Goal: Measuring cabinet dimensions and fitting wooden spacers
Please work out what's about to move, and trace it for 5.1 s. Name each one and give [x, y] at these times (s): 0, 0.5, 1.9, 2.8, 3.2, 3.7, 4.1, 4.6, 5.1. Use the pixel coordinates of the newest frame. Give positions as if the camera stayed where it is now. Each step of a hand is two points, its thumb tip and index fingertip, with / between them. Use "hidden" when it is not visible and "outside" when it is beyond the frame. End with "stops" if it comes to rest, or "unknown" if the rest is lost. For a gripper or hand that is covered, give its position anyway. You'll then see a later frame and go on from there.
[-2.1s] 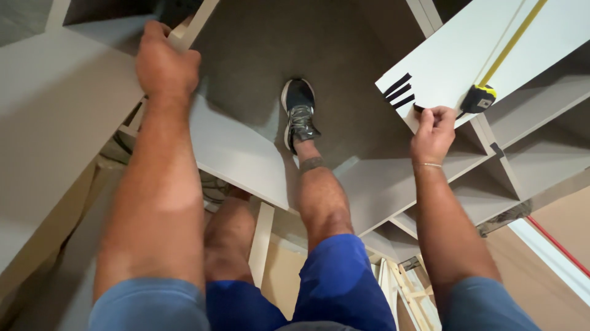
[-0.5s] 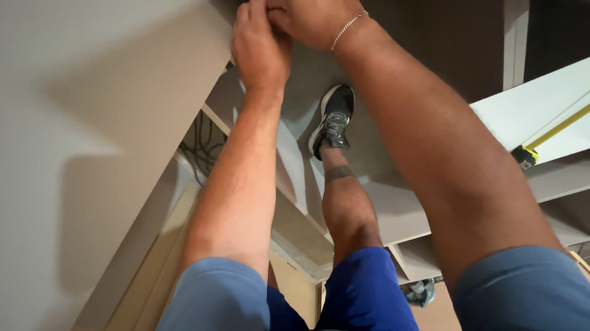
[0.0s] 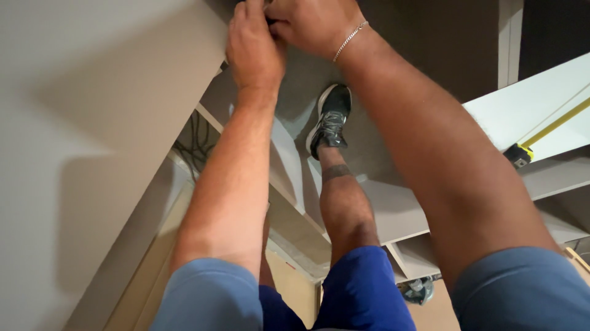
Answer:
short black tape strip: [270, 20] hidden hidden [273, 32] [270, 27] [269, 24] [274, 29] [270, 30] [280, 36]
left hand: [266, 35]/[263, 6] [262, 27]/[266, 6] [267, 33]/[258, 1] [266, 41]/outside [270, 46]/[257, 8] [269, 26]/[260, 13] [262, 25]/[265, 23] [258, 33]/[255, 9] [281, 48]/[272, 7]
right hand: [276, 22]/[280, 21] [281, 30]/[285, 32] [278, 28]/[279, 25] [278, 37]/[279, 22] [286, 33]/[280, 19] [280, 26]/[281, 23] [286, 31]/[275, 21] [277, 32]/[276, 20] [287, 45]/[293, 17]

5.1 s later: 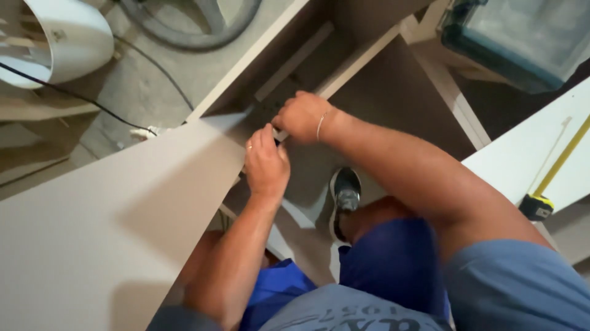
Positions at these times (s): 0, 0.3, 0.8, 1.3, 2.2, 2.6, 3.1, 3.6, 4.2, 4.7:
long wooden spacer strip: [295, 62] [295, 62] [295, 62] [295, 62] [290, 64] [295, 58] [291, 81] [270, 81] [247, 81] [378, 92]
left hand: [281, 149]/[268, 125] [280, 149]/[271, 127] [304, 123]/[273, 97] [310, 77]/[295, 73] [288, 96]/[283, 92] [302, 99]/[295, 95] [311, 91]/[303, 103] [323, 48]/[301, 80] [329, 180]/[328, 179] [270, 147]/[291, 106]
right hand: [285, 146]/[286, 127] [294, 138]/[284, 115] [341, 81]/[342, 66] [436, 85]/[444, 85] [440, 100]/[443, 96] [441, 94]/[445, 96] [418, 95]/[418, 97] [285, 113]/[284, 96] [253, 99]/[252, 86] [436, 154]/[460, 128]

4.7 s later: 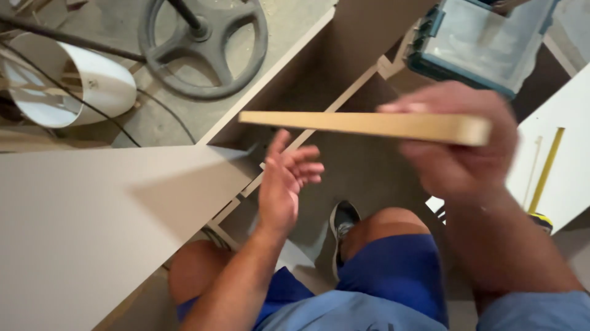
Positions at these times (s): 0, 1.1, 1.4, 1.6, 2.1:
long wooden spacer strip: [364, 124] [243, 129] [234, 131] stops
left hand: [268, 161]/[287, 132] [316, 197]/[287, 169] [333, 229]/[327, 207] [328, 226]/[323, 205] [328, 221]/[321, 201]
right hand: [405, 136]/[417, 110] [246, 133]/[241, 121] [235, 128]/[235, 122] [230, 126]/[235, 125] [221, 144]/[228, 119]

